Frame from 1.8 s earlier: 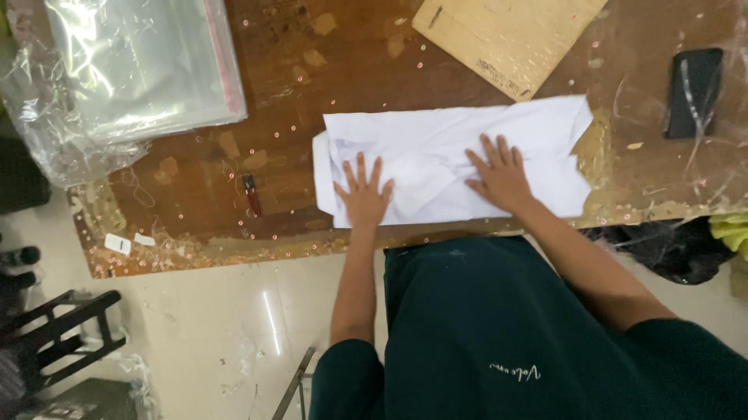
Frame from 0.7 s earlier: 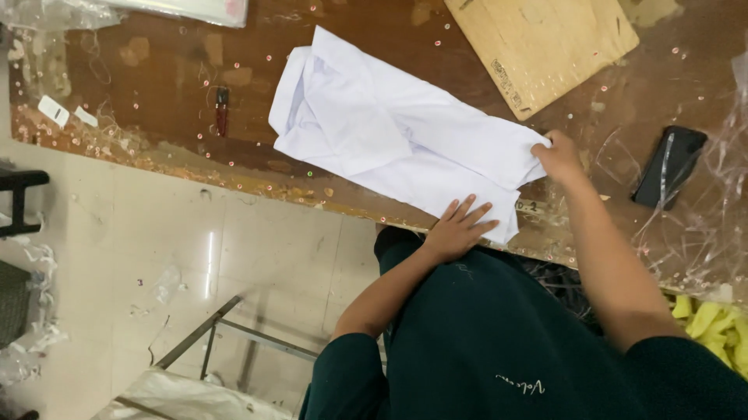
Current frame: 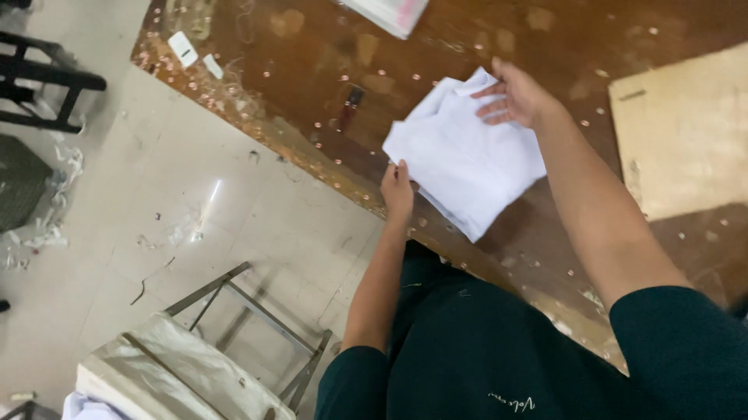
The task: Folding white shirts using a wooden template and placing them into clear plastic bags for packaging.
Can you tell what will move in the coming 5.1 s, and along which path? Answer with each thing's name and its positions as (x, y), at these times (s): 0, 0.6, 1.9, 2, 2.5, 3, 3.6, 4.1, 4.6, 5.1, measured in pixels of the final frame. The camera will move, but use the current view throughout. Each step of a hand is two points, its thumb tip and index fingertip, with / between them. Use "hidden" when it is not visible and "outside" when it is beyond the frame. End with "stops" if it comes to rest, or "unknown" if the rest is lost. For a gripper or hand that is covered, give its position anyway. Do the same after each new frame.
white collared shirt: (467, 154) (465, 145) (522, 192) (524, 187) (513, 200) (494, 183) (514, 162) (505, 162) (511, 166) (587, 239)
clear plastic bag: hidden hidden hidden hidden hidden hidden hidden outside outside (515, 139)
left hand: (401, 161)/(406, 177) (404, 147)/(397, 150) (484, 260)/(477, 246) (485, 261)/(478, 247) (505, 195)/(507, 170) (457, 186)/(434, 157) (495, 189)/(501, 165) outside outside (484, 230)/(485, 222)
right hand: (495, 60)/(490, 71) (484, 106)/(491, 91) (597, 204)/(604, 203) (595, 207)/(602, 201) (516, 215)/(541, 193) (540, 194)/(570, 190) (509, 169)/(513, 161) (510, 160)/(512, 165) (516, 164)/(515, 171) (582, 241)/(581, 253)

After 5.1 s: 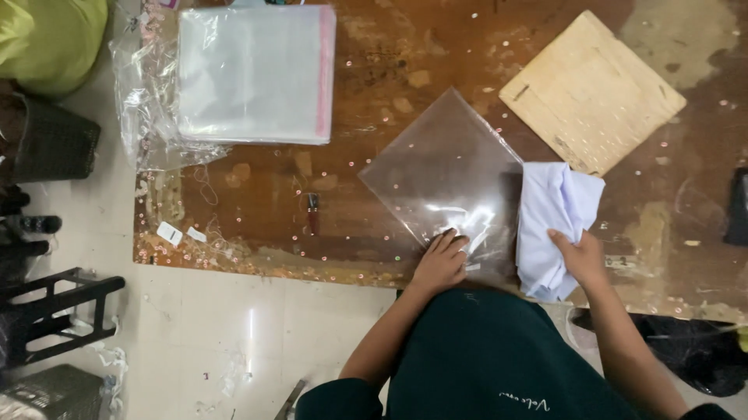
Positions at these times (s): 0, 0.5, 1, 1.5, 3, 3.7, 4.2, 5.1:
white collared shirt: (555, 228) (646, 281) (583, 282) (525, 233) (522, 197) (529, 187) (512, 175) (497, 173)
clear plastic bag: (446, 181) (481, 195) (506, 193) (500, 212) (519, 199) (532, 193) (518, 185) (500, 184)
thin adhesive backing strip: hidden hidden hidden hidden hidden hidden (524, 277) (628, 238)
left hand: (465, 264)/(462, 257) (527, 257)/(537, 232) (546, 234)/(559, 227) (576, 278)/(588, 262) (549, 229)/(529, 211) (533, 282)/(491, 246) (502, 277)/(487, 265) (445, 254)/(452, 260)
right hand: (551, 232)/(559, 241) (639, 284)/(641, 290) (592, 299)/(585, 289) (534, 253)/(536, 244) (558, 238)/(553, 223) (569, 251)/(571, 236) (537, 280)/(537, 268) (690, 267)/(687, 265)

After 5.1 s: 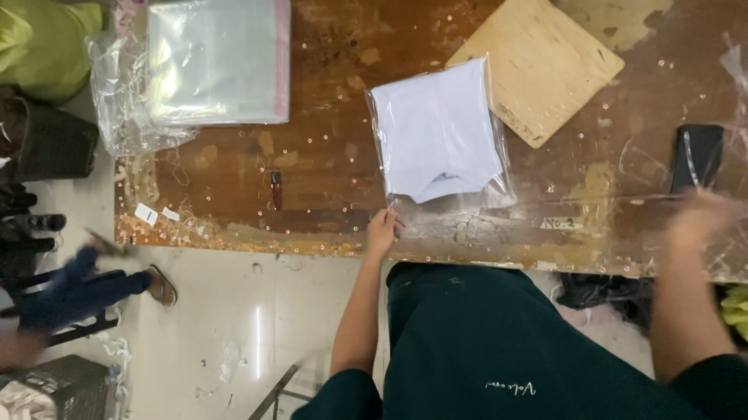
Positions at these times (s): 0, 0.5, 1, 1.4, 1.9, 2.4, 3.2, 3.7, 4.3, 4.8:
white collared shirt: (436, 132) (445, 131) (444, 148) (447, 148) (435, 153) (391, 179) hidden hidden hidden hidden
clear plastic bag: (439, 142) (447, 140) (445, 149) (449, 151) (437, 153) (392, 177) hidden hidden hidden hidden
left hand: (392, 214)/(399, 220) (398, 223)/(406, 212) (396, 212)/(392, 214) (441, 220)/(441, 199) (447, 243)/(450, 214) (415, 254)/(423, 241) (447, 267)/(457, 248) outside outside outside
right hand: (642, 222)/(641, 221) (521, 204)/(511, 197) (519, 192)/(518, 196) (465, 217)/(453, 203) (491, 189)/(496, 169) (407, 125)/(407, 126) (451, 255)/(451, 232) outside outside outside

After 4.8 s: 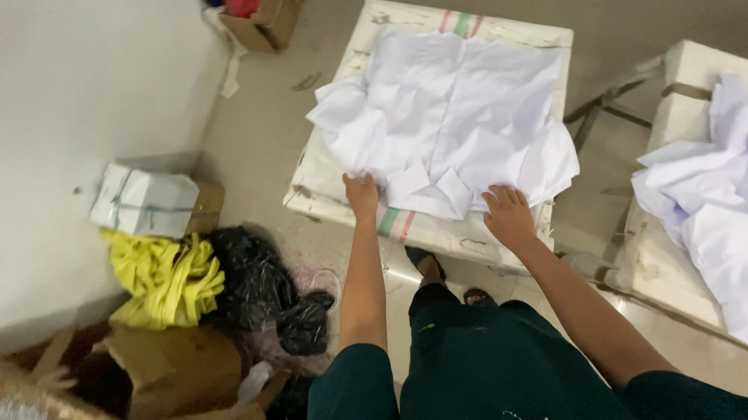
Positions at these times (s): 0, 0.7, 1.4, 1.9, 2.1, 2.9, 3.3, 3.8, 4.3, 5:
white collared shirt: (450, 123) (442, 123) (441, 336) outside outside outside outside outside outside outside
left hand: (368, 176)/(348, 175) (342, 157)/(333, 158) outside outside outside outside outside outside outside outside
right hand: (489, 213)/(486, 197) (476, 213)/(487, 194) (563, 350)/(550, 346) (430, 349)/(427, 342) (351, 390)/(352, 384) outside outside outside outside outside

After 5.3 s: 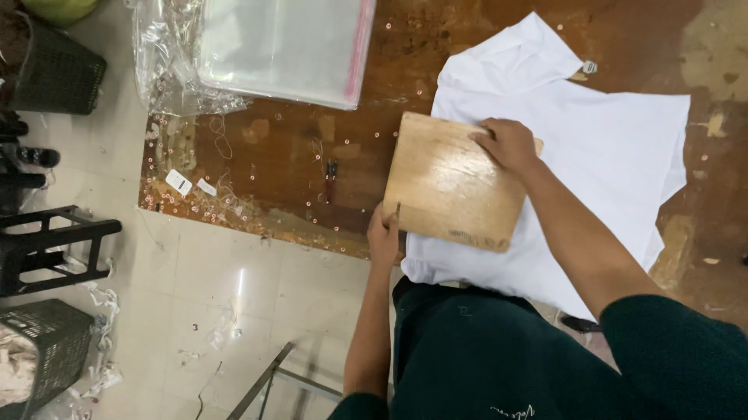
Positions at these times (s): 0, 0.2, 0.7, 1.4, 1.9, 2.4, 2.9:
white collared shirt: (555, 175) (555, 175) (555, 175) (546, 210) (563, 179) (562, 173) (567, 159)
left hand: (394, 214)/(384, 205) (394, 209)/(386, 201) (398, 231)/(390, 219) (450, 326)/(441, 311) (465, 198)/(467, 191) (470, 250)/(478, 234) (478, 218)/(480, 208)
right hand: (479, 140)/(481, 127) (480, 168)/(489, 149) (570, 316)/(591, 305) (595, 318)/(575, 314) (656, 265)/(643, 258) (515, 267)/(527, 246) (678, 253)/(694, 248)

